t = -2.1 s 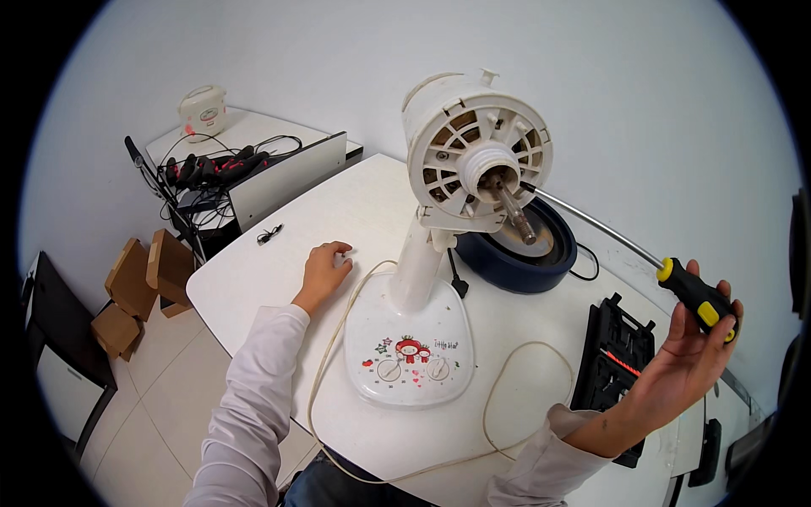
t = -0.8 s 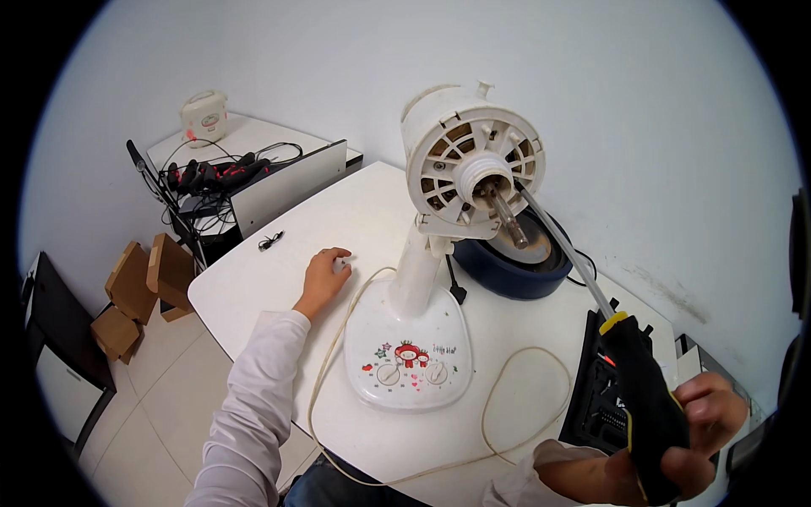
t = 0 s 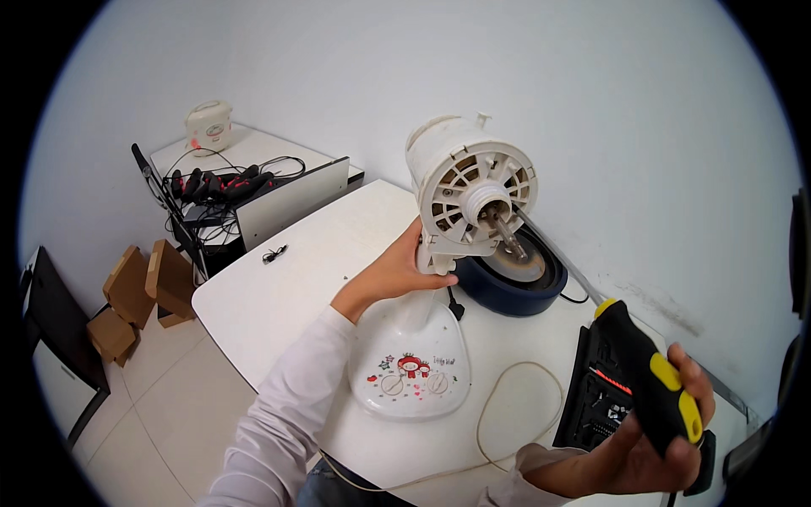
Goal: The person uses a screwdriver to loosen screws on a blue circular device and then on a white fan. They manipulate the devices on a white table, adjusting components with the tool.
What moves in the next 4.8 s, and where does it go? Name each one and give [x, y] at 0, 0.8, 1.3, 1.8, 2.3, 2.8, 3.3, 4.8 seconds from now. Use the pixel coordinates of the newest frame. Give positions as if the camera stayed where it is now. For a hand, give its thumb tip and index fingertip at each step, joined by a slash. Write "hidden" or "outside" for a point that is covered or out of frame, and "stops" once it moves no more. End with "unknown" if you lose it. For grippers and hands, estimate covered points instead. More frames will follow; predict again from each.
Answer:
black and yellow screwdriver: [607, 309] [585, 315] [581, 332] [609, 318] [589, 332] [598, 325] [617, 315] [601, 322]
left hand: [453, 280]/[446, 219] [455, 262]/[443, 222] stops
right hand: [634, 424]/[684, 437] [603, 448]/[623, 465] [576, 454]/[614, 491] [641, 435]/[703, 395] [618, 447]/[702, 445] [630, 430]/[694, 391] [660, 429]/[723, 405] [678, 426]/[714, 371]

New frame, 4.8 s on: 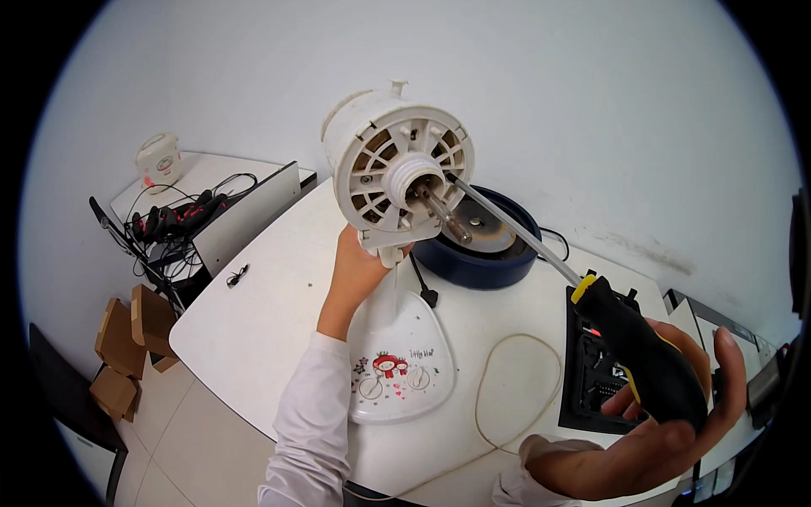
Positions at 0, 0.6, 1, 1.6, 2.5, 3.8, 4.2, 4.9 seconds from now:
right hand: [698, 410]/[733, 326] [670, 403]/[740, 337] [666, 419]/[741, 336] [634, 419]/[752, 348] [651, 449]/[755, 352] [657, 423]/[736, 344] [640, 393]/[698, 361] [642, 396]/[686, 376]

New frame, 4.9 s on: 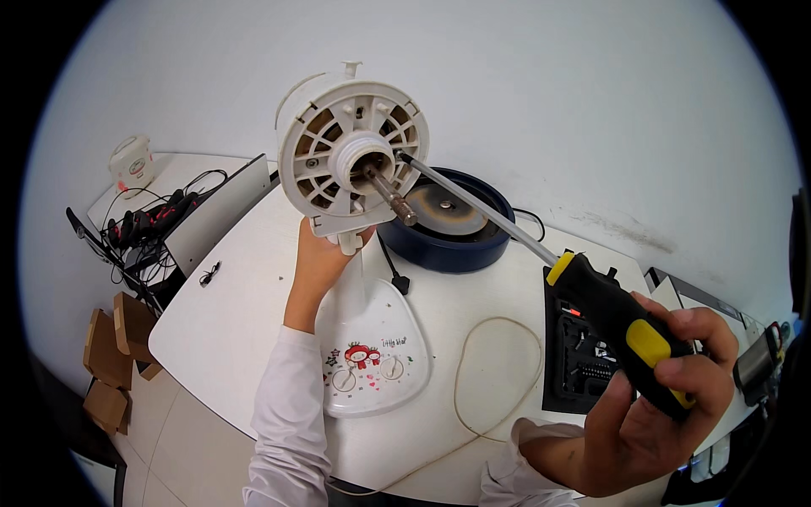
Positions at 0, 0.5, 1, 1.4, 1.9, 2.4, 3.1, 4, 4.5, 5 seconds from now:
black and yellow screwdriver: [560, 267] [551, 267] [559, 268] [560, 270] [569, 272] [568, 264] [569, 260] [622, 305] [520, 377] [497, 380]
small metal screw: [399, 155] [396, 155] [400, 156] [399, 156] [398, 154] [403, 155] [404, 160] [433, 181] [314, 338] [299, 342]
right hand: [618, 381]/[667, 358] [612, 382]/[667, 360] [620, 379]/[665, 355] [622, 383]/[668, 361] [625, 387]/[679, 360] [627, 371]/[673, 350] [636, 361]/[682, 321] [673, 385]/[718, 359] [618, 424]/[646, 394] [601, 427]/[635, 390]

